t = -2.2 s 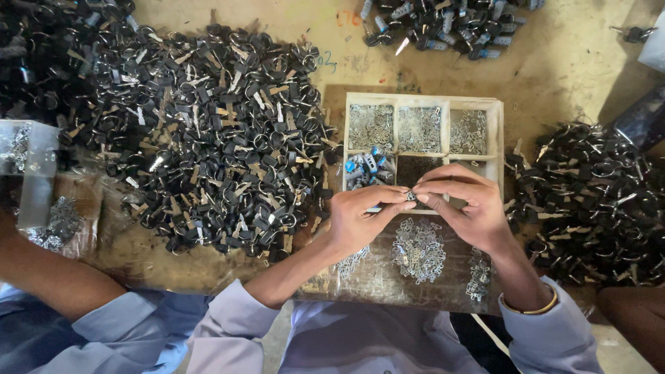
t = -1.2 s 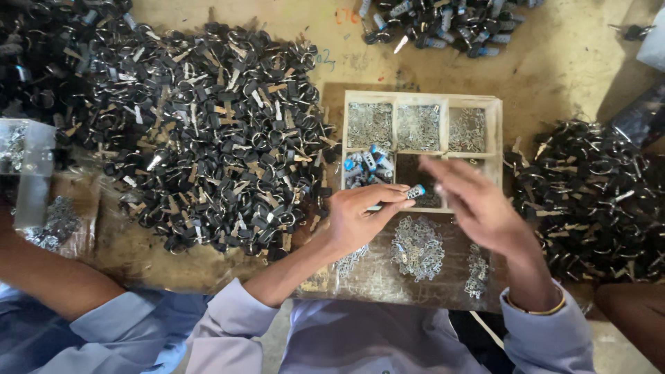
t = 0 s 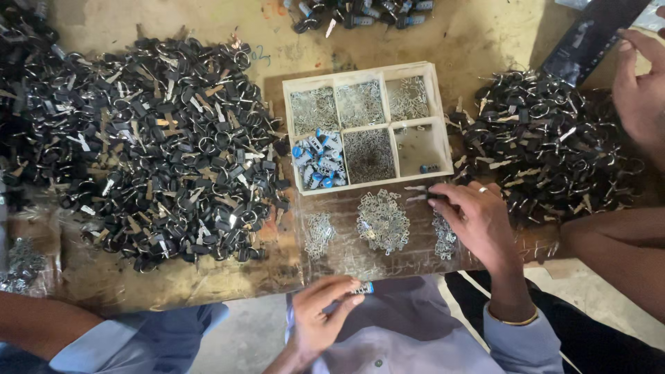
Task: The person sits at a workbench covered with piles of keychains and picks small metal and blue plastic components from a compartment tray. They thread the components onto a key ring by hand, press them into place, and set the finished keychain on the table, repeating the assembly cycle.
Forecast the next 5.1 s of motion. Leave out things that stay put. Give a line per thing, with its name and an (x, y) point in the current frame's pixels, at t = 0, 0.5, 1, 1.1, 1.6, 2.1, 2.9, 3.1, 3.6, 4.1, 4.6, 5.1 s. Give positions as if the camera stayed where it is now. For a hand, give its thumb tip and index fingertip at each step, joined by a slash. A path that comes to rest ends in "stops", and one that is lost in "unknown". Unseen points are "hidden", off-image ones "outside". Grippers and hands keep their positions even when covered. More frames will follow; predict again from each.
blue-capped metal lock cylinder: (363, 289) (359, 285) (358, 278) (359, 276) (367, 272) (380, 280) (372, 275) (375, 275) (387, 287) (367, 280) (370, 276) (377, 274)
left hand: (358, 298)/(354, 282) (360, 296)/(352, 281) (356, 288)/(351, 274) (358, 287)/(353, 273) (367, 285)/(362, 270) (378, 291)/(373, 279) (372, 287)/(366, 271) (373, 288)/(369, 275) (383, 299)/(381, 288) (365, 291)/(360, 277) (368, 287)/(362, 274) (372, 285)/(368, 273)
right hand: (431, 203)/(435, 191) (422, 269)/(428, 245) (436, 291)/(424, 277) (432, 289)/(421, 279) (381, 275)/(384, 263) (392, 286)/(387, 274) (388, 279)/(388, 272) (384, 279)/(389, 271) (430, 271)/(429, 260) (424, 282)/(432, 263) (404, 280)/(403, 274) (388, 281)/(391, 272)

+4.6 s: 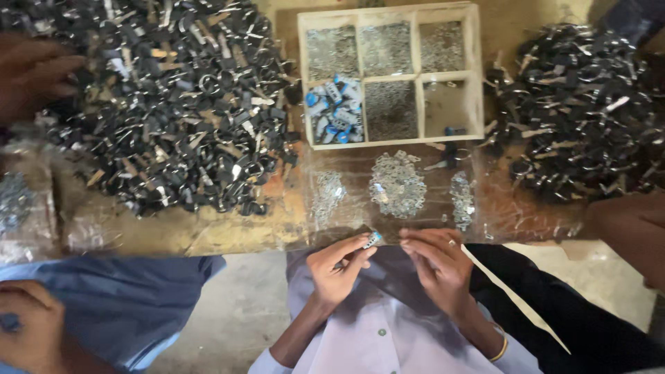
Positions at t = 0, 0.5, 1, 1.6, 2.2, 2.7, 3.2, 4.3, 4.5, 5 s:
blue-capped metal lock cylinder: (372, 240) (379, 239) (378, 240) (369, 238) (378, 237) (331, 239) (353, 234) (351, 236) (359, 235) (362, 234)
left hand: (369, 251)/(364, 238) (373, 250)/(370, 237) (369, 249)/(369, 238) (367, 250)/(361, 236) (371, 247)/(370, 240) (333, 250)/(323, 240) (354, 246)/(344, 230) (349, 247)/(343, 236) (357, 247)/(350, 235) (355, 249)/(354, 240)
right hand: (406, 246)/(406, 241) (390, 246)/(395, 238) (411, 238)/(416, 222) (403, 254)/(406, 247) (384, 248)/(389, 242) (360, 245)/(362, 224) (369, 244)/(364, 236) (380, 242)/(376, 233) (379, 242)/(375, 232) (370, 251)/(373, 229)

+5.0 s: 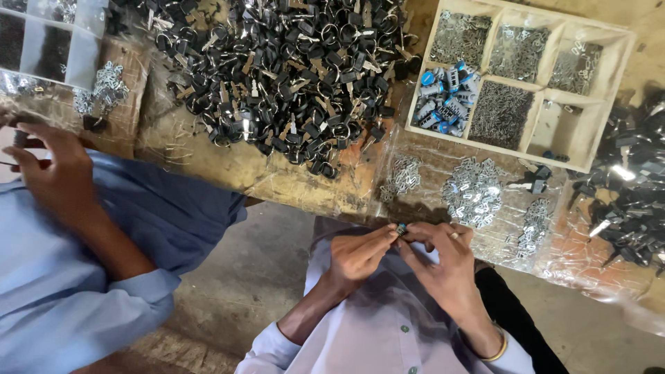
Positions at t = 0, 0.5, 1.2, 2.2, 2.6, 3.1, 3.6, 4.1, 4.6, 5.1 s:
blue-capped metal lock cylinder: (400, 230) (405, 254) (394, 240) hidden hidden hidden hidden hidden hidden hidden
black-headed keys on a ring: (534, 181) (534, 181) (449, 238) hidden hidden hidden hidden hidden hidden hidden
black-headed keys on a ring: hidden hidden hidden hidden hidden (620, 235) (510, 175) (511, 181) (511, 187) hidden
blue-capped metal lock cylinder: hidden hidden hidden hidden hidden hidden hidden (418, 120) (417, 130) (417, 137)
left hand: (388, 241)/(391, 232) (403, 259)/(407, 248) (390, 239)/(394, 230) (394, 263)/(390, 235) (413, 198)/(418, 177) (445, 107)/(440, 90) (461, 113)/(452, 99) (458, 124)/(464, 105) (455, 130)/(461, 110) (453, 136)/(459, 114)
right hand: (402, 248)/(414, 228) (449, 222)/(447, 207) (445, 247)/(449, 232) (605, 211)/(622, 208) (590, 228)/(611, 224) (608, 228)/(622, 227) (503, 185)/(519, 173) (486, 151)/(495, 141) (484, 120)/(491, 112) (477, 127)/(471, 120)

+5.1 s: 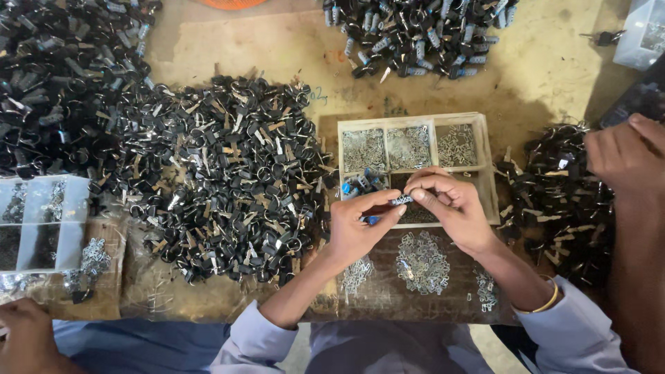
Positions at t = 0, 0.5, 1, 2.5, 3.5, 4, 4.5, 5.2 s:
blue-capped metal lock cylinder: (370, 219) (372, 219) (371, 218) (371, 218) (368, 216) (365, 217) (353, 217) (360, 218)
left hand: (399, 210)/(397, 192) (405, 210)/(399, 192) (405, 209)/(400, 194) (405, 210)/(400, 195) (399, 207)/(399, 193) (393, 206)/(392, 195) (382, 206)/(382, 195) (391, 206)/(392, 197)

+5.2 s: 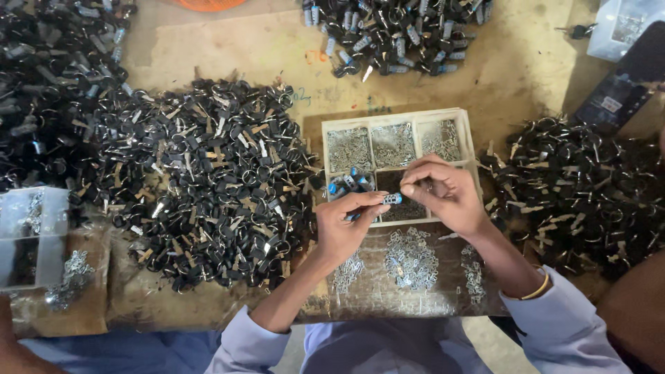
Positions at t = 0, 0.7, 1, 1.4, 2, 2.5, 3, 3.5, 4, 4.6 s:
right hand: (407, 192)/(405, 185) (410, 196)/(410, 187) (411, 198)/(407, 191) (409, 203)/(399, 194) (414, 199)/(407, 192) (413, 203)/(402, 194) (411, 201)/(406, 191) (414, 199)/(408, 192) (409, 203)/(404, 193) (466, 226)/(463, 218)

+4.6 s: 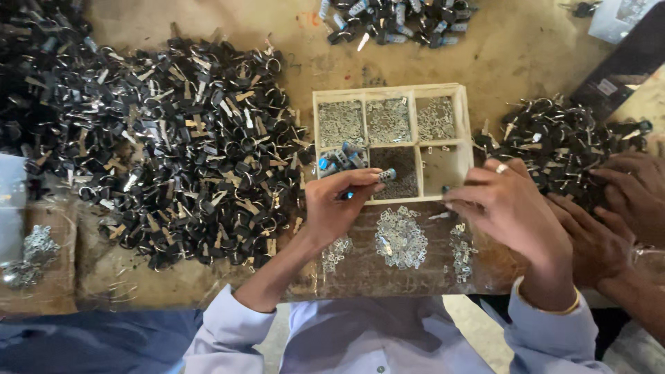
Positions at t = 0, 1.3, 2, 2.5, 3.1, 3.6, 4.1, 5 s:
blue-capped metal lock cylinder: (386, 176) (386, 292) (378, 289) (376, 288) (382, 287) (388, 296) (371, 290) (379, 286)
left hand: (377, 185)/(374, 175) (378, 301)/(375, 289) (370, 298)/(370, 289) (372, 297)/(370, 288) (378, 300)/(374, 288) (382, 308)/(379, 299) (369, 302)/(366, 292) (377, 299)/(371, 286)
right hand: (454, 208)/(452, 200) (400, 296)/(404, 291) (403, 297)/(410, 276) (410, 303)/(412, 299) (389, 293)/(398, 286) (416, 295)/(417, 283) (425, 299)/(445, 271) (410, 303)/(413, 301)

